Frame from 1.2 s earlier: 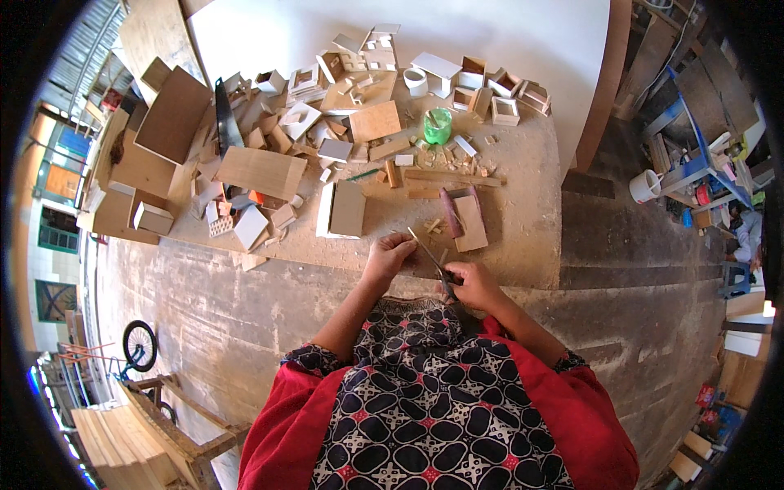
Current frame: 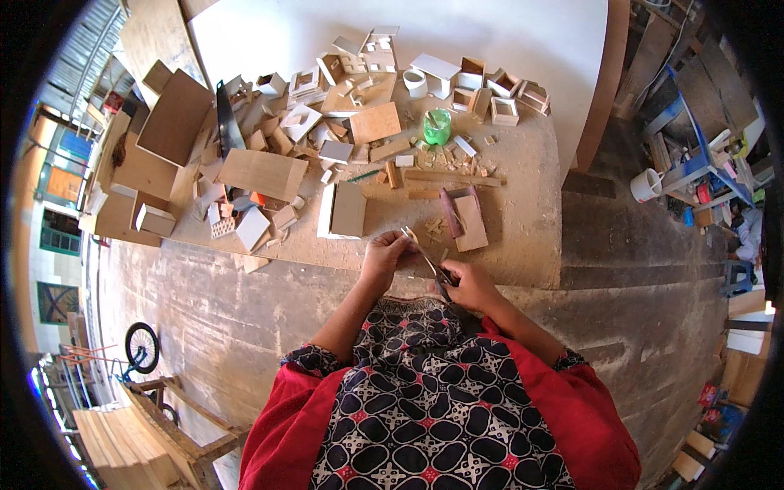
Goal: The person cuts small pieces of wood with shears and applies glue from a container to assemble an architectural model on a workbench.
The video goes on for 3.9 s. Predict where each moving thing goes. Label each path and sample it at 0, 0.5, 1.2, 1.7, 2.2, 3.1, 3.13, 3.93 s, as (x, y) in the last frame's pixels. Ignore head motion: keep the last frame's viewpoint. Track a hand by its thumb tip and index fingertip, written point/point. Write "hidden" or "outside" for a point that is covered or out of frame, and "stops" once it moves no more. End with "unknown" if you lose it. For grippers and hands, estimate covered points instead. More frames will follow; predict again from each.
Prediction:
dark metal shears: (435, 267) (437, 267) (443, 267) (509, 199) (516, 205) stops
small thin wood sliver: (407, 234) (408, 236) (410, 238) (403, 244) (410, 254) (423, 240) (425, 239) (405, 262)
flat pale wood strip: (414, 241) (415, 242) (418, 245) (439, 263) stops
left hand: (406, 236)/(410, 242) (409, 238)/(414, 244) (412, 240)/(415, 243) (401, 236)/(406, 241) (404, 248)/(411, 254) (412, 243)/(415, 236) (411, 243)/(414, 236) (409, 273)/(376, 238)
right hand: (430, 288)/(442, 277) (436, 288)/(445, 278) (442, 290)/(451, 279) (511, 226)/(519, 210) (498, 210)/(502, 203) (426, 238)/(420, 235) (426, 239)/(419, 235) (434, 118)/(433, 112)

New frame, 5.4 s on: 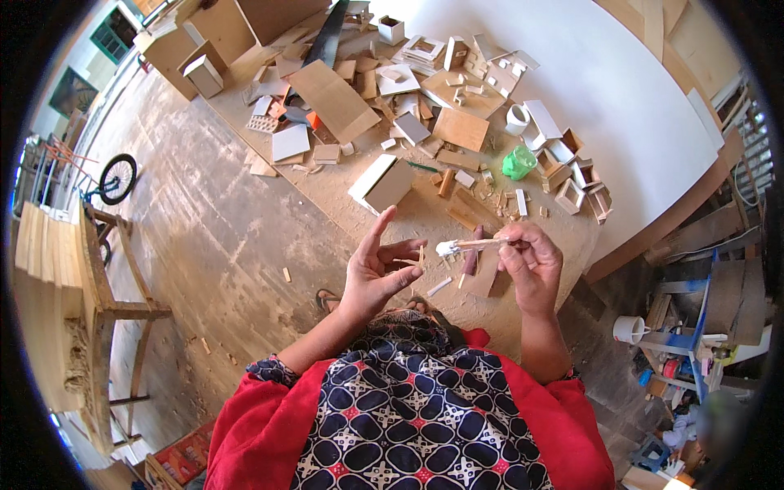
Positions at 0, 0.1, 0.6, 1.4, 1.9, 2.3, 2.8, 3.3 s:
small thin wood sliver: (421, 256) (424, 256) (421, 250) (417, 252) (384, 243) (389, 243) (387, 246) (395, 220)
wooden glue applicator stick: (474, 244) (466, 246) (451, 252) (510, 190) (527, 156) stops
left hand: (420, 272)/(389, 210) (421, 272)/(391, 208) (421, 267)/(390, 204) (413, 269)/(390, 210) (368, 246)/(383, 228) (370, 247)/(385, 232) (371, 246)/(388, 235) (339, 225)/(336, 195)
right hand: (505, 249)/(507, 236) (497, 250)/(500, 238) (478, 260)/(481, 252) (534, 201)/(536, 196) (536, 159)/(543, 152) (419, 244)/(420, 236) (396, 247)/(400, 245) (398, 229)/(400, 228)

